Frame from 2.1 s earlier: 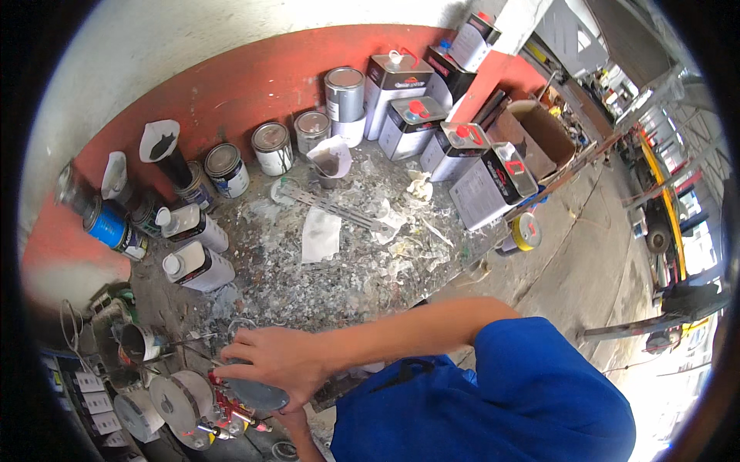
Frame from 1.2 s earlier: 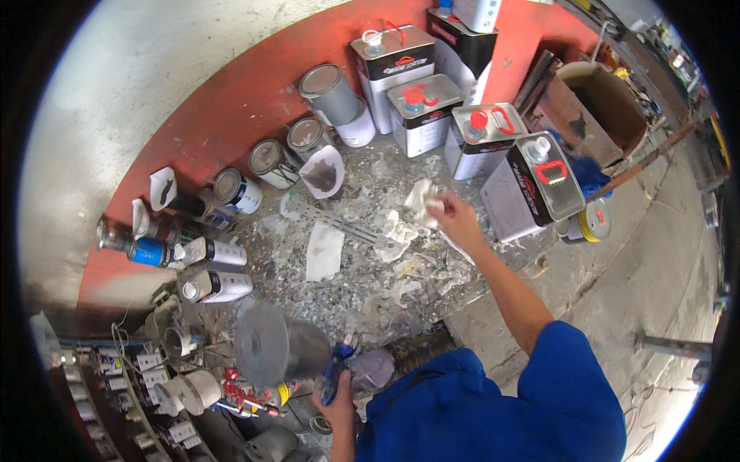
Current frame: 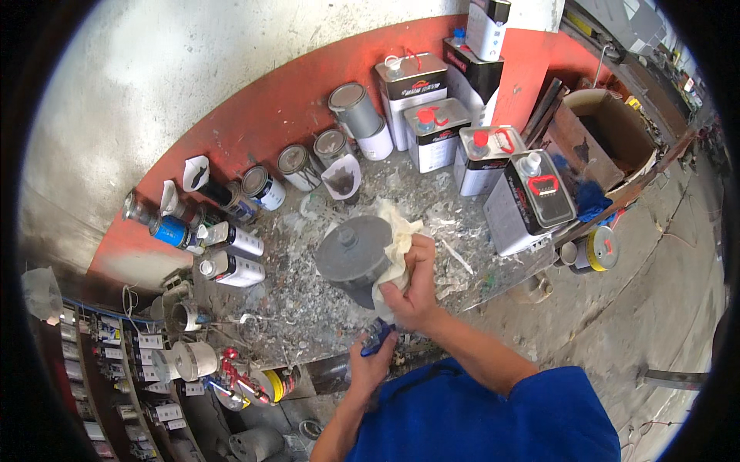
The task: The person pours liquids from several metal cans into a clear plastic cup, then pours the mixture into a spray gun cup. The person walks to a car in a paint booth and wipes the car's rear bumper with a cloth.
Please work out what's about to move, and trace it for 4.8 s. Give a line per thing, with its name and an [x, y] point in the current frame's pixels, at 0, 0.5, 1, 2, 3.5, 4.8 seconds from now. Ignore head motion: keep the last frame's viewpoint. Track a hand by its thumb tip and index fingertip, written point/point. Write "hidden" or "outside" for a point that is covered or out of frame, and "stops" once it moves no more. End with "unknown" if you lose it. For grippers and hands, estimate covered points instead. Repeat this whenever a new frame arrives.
blue spray gun with gray cup: [365, 283] [363, 287] [382, 332] [365, 448] hidden hidden
crumpled off-white rag: [397, 248] [405, 245] [319, 297] [451, 241] hidden hidden
left hand: [392, 335]/[389, 340] [390, 341]/[387, 345] [389, 375]/[388, 351] [400, 459]/[399, 457] outside unknown
right hand: [380, 278]/[394, 251] [399, 254]/[386, 234] [368, 296]/[345, 300] [436, 235]/[441, 208] unknown

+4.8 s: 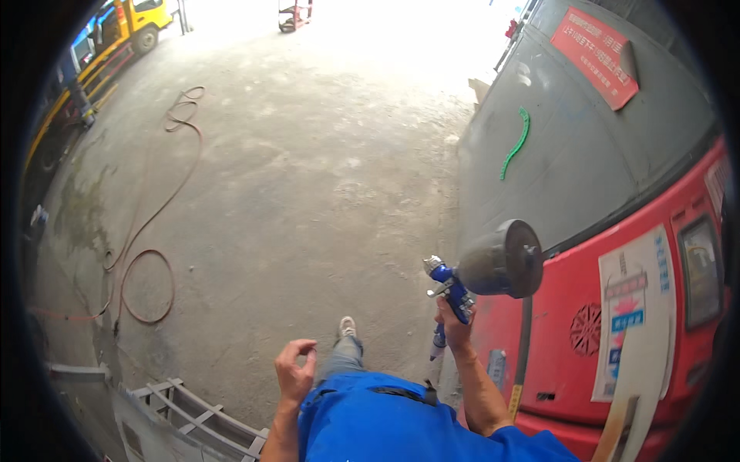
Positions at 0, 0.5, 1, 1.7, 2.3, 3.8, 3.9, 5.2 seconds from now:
blue spray gun with gray cup: [472, 275] [424, 151] [409, 75] [441, 30] [458, 17] [517, 44] [519, 45] [576, 83]
left hand: [314, 349]/[315, 342] [394, 129]/[390, 135] [398, 72]/[399, 76] [446, 36]/[446, 38] [464, 28]/[464, 29] [513, 43]/[515, 44] [514, 43]/[517, 45] [574, 81]/[573, 81]
right hand: [438, 299]/[441, 307] [421, 162]/[420, 156] [418, 73]/[414, 64] [444, 34]/[443, 30] [458, 21]/[460, 19] [514, 41]/[516, 43] [516, 43]/[519, 44] [551, 49]/[550, 51]

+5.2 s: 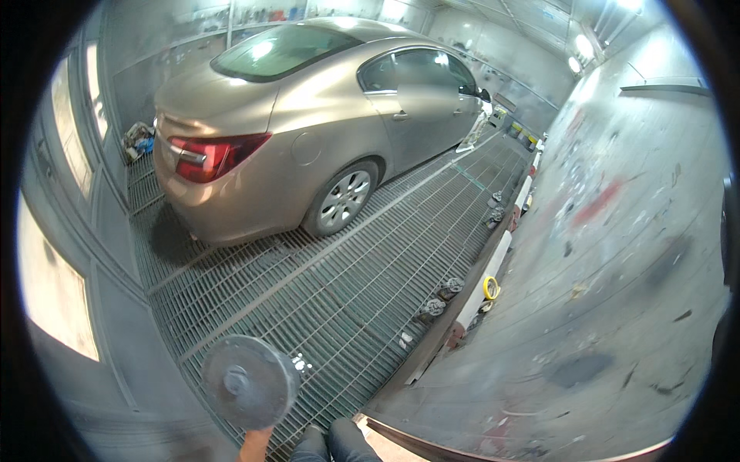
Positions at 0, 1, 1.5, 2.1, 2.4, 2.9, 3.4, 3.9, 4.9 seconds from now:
blue spray gun with gray cup: [264, 381] [276, 297] [318, 309] [281, 434] outside outside [291, 431] [422, 291] [499, 154]
left hand: [269, 396]/[267, 395] [278, 310]/[289, 290] [296, 325]/[317, 326] [298, 448]/[303, 446] outside outside [294, 405]/[303, 405] [349, 283]/[381, 262] [369, 187]/[367, 189]
right hand: [543, 452]/[538, 452] outside outside outside outside unknown

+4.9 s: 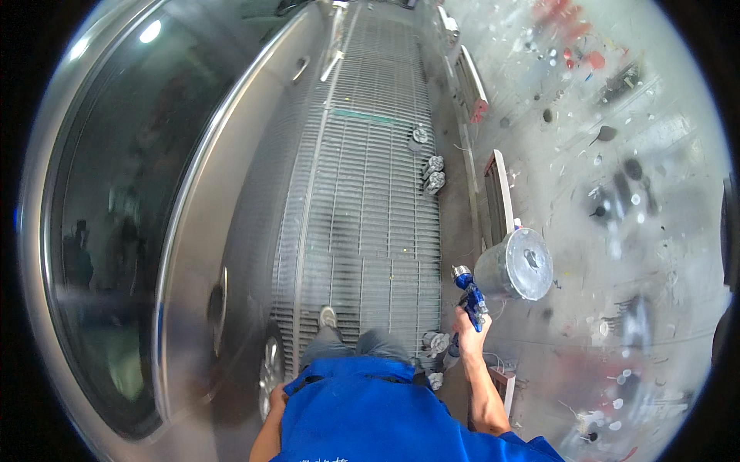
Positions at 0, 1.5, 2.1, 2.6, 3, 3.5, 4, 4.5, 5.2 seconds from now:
blue spray gun with gray cup: [488, 281] [432, 21] outside outside outside outside outside outside outside
left hand: [290, 390]/[288, 387] [346, 55]/[347, 58] [363, 35]/[364, 37] [356, 13]/[356, 14] outside/[363, 0] outside outside outside [304, 2]/[304, 3]
right hand: [457, 307]/[460, 311] [420, 24]/[422, 25] outside outside outside outside outside outside outside

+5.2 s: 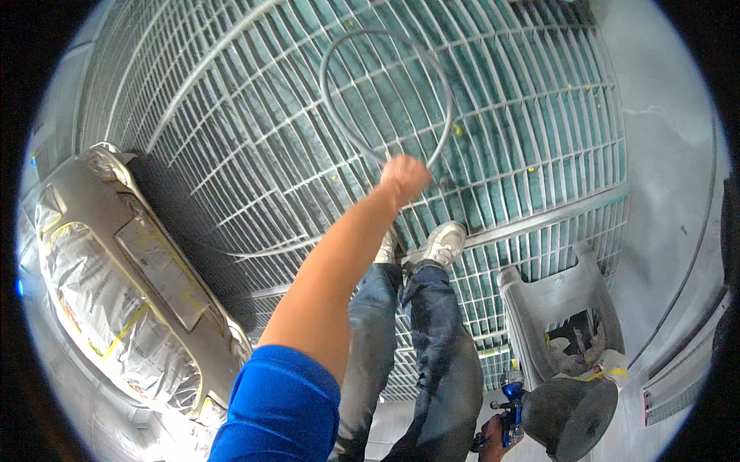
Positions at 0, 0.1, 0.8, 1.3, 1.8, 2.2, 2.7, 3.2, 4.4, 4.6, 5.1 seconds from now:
gray air hose with metal coupler: [387, 164] [379, 182] hidden hidden hidden hidden hidden hidden hidden hidden hidden
left hand: [417, 182]/[413, 182] [412, 203]/[408, 206] unknown

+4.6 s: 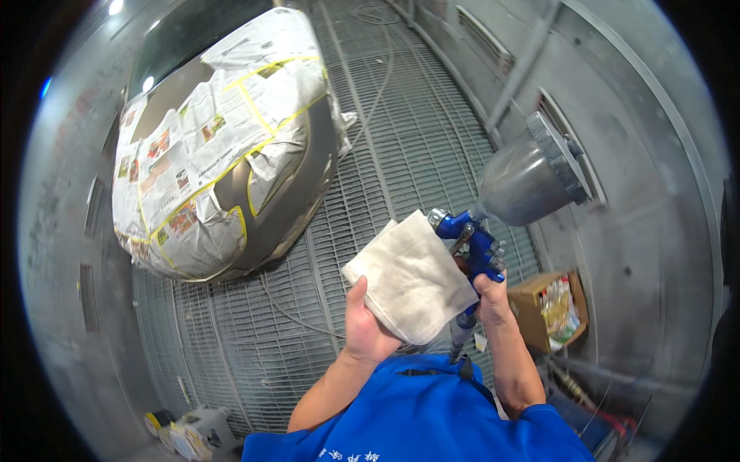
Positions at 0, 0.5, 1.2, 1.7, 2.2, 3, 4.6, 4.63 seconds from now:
blue spray gun with gray cup: [482, 222] [426, 134] [391, 81] [414, 85] [460, 33] [434, 48] [429, 116] [429, 116]
gray air hose with metal coupler: [303, 323] [282, 230] [257, 191] [317, 183] [432, 130] [407, 134] [412, 176] [411, 175]
folded white cloth: [409, 278] [395, 186] [364, 128] [407, 121] [393, 149] [375, 169] [317, 135] [317, 133]
left hand: [361, 274]/[403, 252] [333, 201]/[368, 196] [369, 137]/[360, 136] [417, 117]/[407, 118] [404, 157]/[395, 155] [375, 175]/[379, 180] [311, 143]/[311, 127] [310, 142]/[311, 125]
right hand: [475, 277]/[460, 250] [424, 183]/[427, 174] [392, 102]/[393, 110] [418, 114]/[409, 106] [451, 49]/[454, 42] [424, 58]/[426, 55] [424, 128]/[420, 124] [423, 128]/[420, 125]

